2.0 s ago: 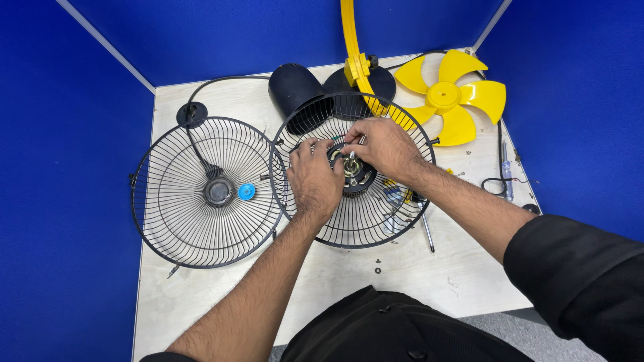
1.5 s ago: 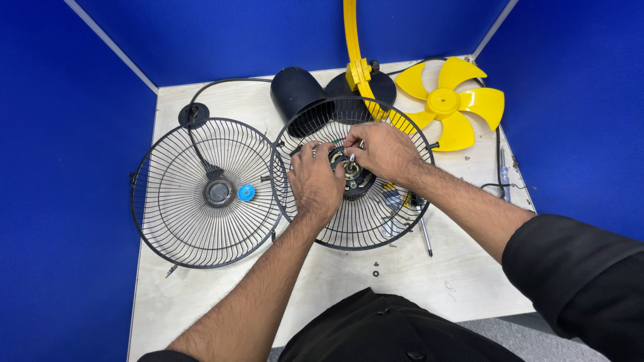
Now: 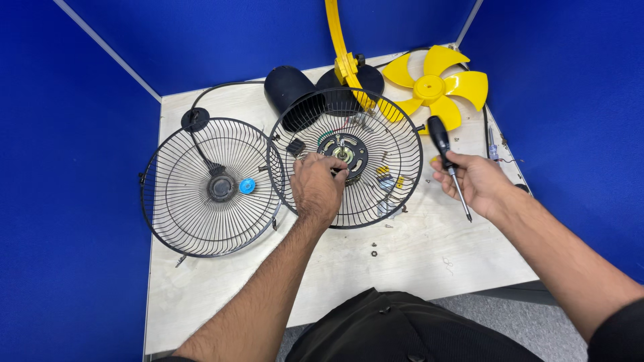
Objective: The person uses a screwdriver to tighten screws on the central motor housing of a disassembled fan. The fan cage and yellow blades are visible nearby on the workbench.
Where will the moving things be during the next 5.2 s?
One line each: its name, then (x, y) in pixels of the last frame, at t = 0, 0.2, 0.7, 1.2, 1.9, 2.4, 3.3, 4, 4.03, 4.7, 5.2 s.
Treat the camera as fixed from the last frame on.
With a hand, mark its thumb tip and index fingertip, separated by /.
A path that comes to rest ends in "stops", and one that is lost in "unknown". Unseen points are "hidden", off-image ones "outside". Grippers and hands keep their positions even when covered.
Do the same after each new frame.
black-handled screwdriver: (449, 166) (468, 124) (369, 119) (364, 126) (359, 128) (346, 137) (343, 134) (334, 146) (334, 144) (346, 136) (333, 147)
right hand: (447, 152)/(436, 159) (471, 119)/(457, 122) (368, 125)/(364, 113) (361, 134)/(359, 122) (355, 138)/(352, 127) (336, 155)/(348, 140) (339, 153)/(359, 135) (340, 164)/(341, 147) (340, 163)/(341, 146) (338, 152)/(354, 134) (344, 160)/(338, 151)

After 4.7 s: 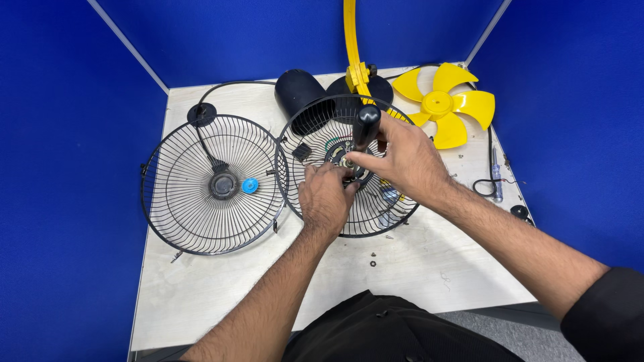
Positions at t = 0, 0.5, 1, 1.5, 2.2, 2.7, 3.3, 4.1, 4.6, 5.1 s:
black-handled screwdriver: (362, 144) (350, 154) (353, 149) (352, 150) (351, 146) (356, 153) (376, 137) (368, 142) (376, 138) (369, 139)
right hand: (352, 159)/(369, 142) (358, 168)/(352, 158) (360, 167)/(364, 156) (351, 167)/(346, 151) (343, 166)/(365, 149) (357, 169)/(353, 158) (363, 155)/(376, 145) (364, 163)/(360, 148) (367, 161)/(389, 149) (368, 154)/(360, 136)

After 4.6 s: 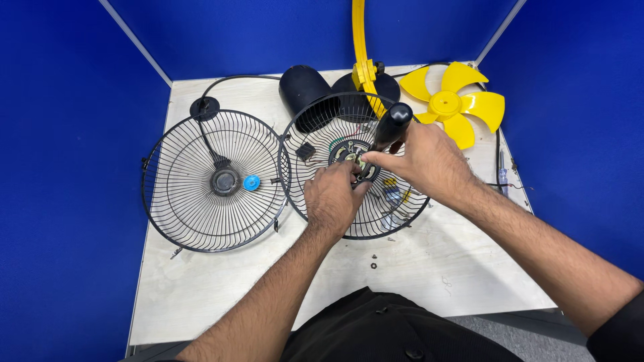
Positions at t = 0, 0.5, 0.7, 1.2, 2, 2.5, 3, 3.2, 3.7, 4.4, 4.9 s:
black-handled screwdriver: (381, 141) (374, 142) (374, 144) (371, 145) (372, 142) (373, 143) (359, 148) (355, 148) (362, 151) (369, 144) (368, 146)
right hand: (371, 164)/(394, 152) (372, 158)/(365, 139) (375, 162)/(370, 146) (370, 165)/(384, 146) (364, 168)/(383, 149) (368, 162)/(366, 147) (364, 169)/(371, 149) (355, 171)/(366, 147) (369, 171)/(366, 156) (367, 167)/(364, 149) (370, 165)/(361, 148)

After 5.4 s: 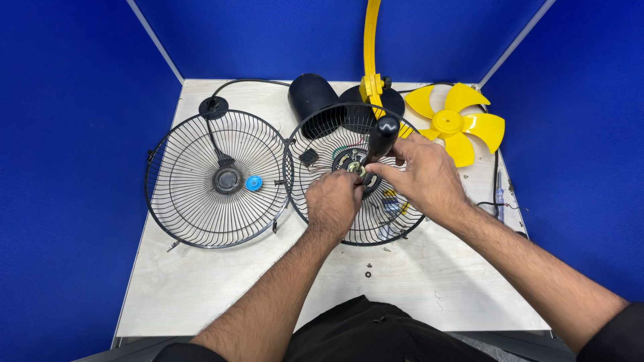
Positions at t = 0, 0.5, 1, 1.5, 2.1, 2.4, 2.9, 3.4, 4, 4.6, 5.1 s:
black-handled screwdriver: (375, 151) (389, 146) (385, 104) (383, 103) (380, 101) (378, 102) (373, 104) (374, 101) (369, 101) stops
left hand: (361, 191)/(354, 187) (361, 193)/(355, 189) (351, 156)/(346, 143) (356, 154)/(351, 152) (355, 153)/(352, 152) (356, 154)/(353, 152) (358, 150)/(353, 149) (356, 153)/(352, 148) (360, 150)/(356, 150) (360, 151)/(353, 152) (357, 156)/(351, 149)
right hand: (373, 173)/(385, 156) (383, 160)/(383, 147) (378, 114)/(385, 104) (374, 114)/(379, 107) (372, 114)/(379, 102) (367, 118)/(382, 106) (360, 120)/(379, 109) (368, 115)/(374, 100) (360, 119)/(367, 102) (360, 116)/(363, 95) (363, 112)/(363, 96)

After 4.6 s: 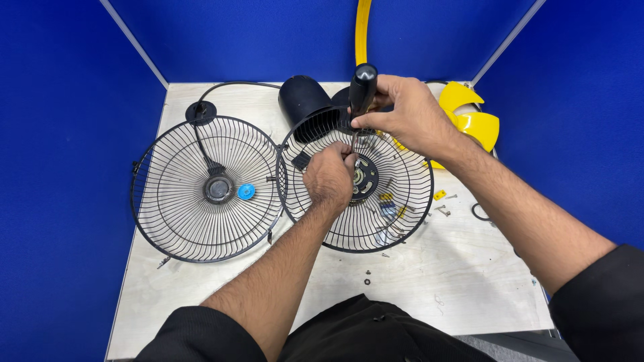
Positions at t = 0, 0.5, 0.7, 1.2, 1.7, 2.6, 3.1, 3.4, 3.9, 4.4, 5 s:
black-handled screwdriver: (359, 109) (362, 105) (361, 106) (365, 109) stops
left hand: (356, 158)/(349, 158) (353, 164)/(346, 155) (352, 164)/(344, 151) (356, 161)/(349, 156) (358, 159)/(352, 158) (357, 158)/(354, 158) (356, 160)/(351, 158) (358, 162)/(353, 160) (358, 162)/(356, 162) (357, 163)/(353, 161) (346, 180)/(347, 147)
right hand: (356, 124)/(358, 102) (359, 120)/(359, 102) (358, 122)/(370, 102) (357, 129)/(368, 108) (357, 129)/(370, 112) (365, 130)/(357, 112) (355, 124)/(372, 104) (365, 128)/(361, 110) (353, 128)/(362, 112) (360, 131)/(360, 114) (361, 128)/(354, 112)

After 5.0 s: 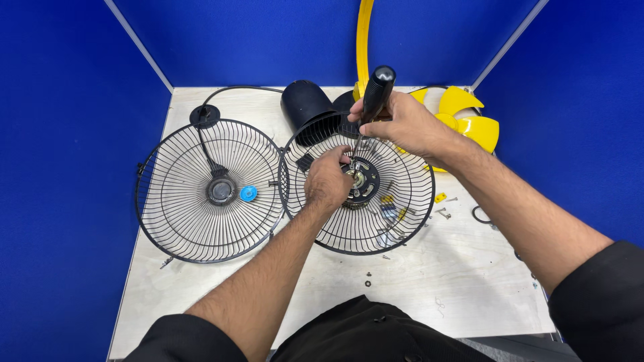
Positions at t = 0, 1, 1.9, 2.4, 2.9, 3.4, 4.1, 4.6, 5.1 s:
left hand: (347, 182)/(348, 150) (358, 186)/(345, 156) (358, 186)/(354, 160) (359, 185)/(355, 160) (359, 186)/(354, 161) (361, 187)/(354, 160) (360, 187)/(354, 159) (359, 188)/(351, 158) (363, 184)/(348, 157)
right hand: (362, 130)/(355, 114) (369, 131)/(363, 116) (356, 126)/(359, 107) (355, 130)/(361, 110) (354, 125)/(366, 106) (358, 126)/(373, 112) (373, 114)/(369, 84) (372, 105)/(378, 79) (363, 119)/(380, 104)

